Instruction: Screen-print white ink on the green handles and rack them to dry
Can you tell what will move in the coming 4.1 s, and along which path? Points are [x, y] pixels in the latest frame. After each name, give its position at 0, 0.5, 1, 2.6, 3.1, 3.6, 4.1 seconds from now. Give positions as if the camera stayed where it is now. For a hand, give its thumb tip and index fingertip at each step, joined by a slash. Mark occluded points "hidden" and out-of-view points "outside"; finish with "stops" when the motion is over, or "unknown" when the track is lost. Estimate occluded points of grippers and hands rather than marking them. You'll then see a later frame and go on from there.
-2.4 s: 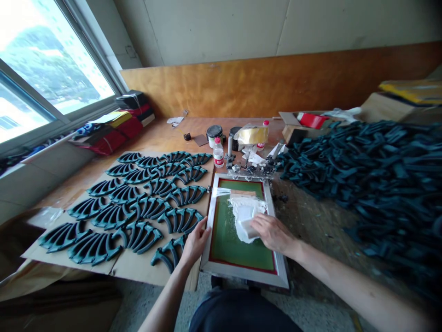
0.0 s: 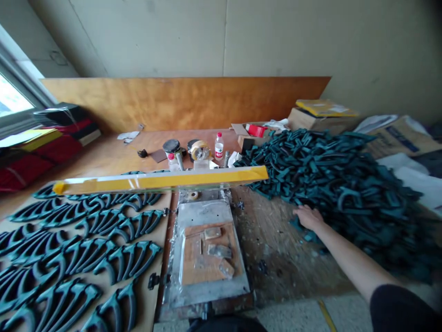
yellow-edged screen printing frame: [164, 181] [164, 181] [212, 248] [225, 197] [209, 169] stops
green and black handle: hidden [222, 236] hidden [194, 256] [177, 267] outside outside
right hand: [301, 213]/[295, 214] [235, 233]/[223, 228] [234, 216]/[231, 213] unknown

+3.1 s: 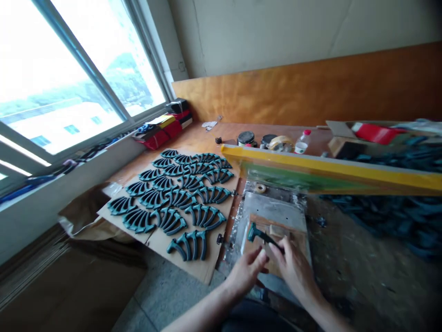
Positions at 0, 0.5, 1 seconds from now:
green and black handle: [265, 238] [156, 258] [155, 246]
left hand: [263, 247]/[268, 253] [168, 252]/[173, 262] [168, 245]/[169, 257]
right hand: [272, 247]/[275, 251] [234, 282]/[233, 284] [219, 281]/[218, 287]

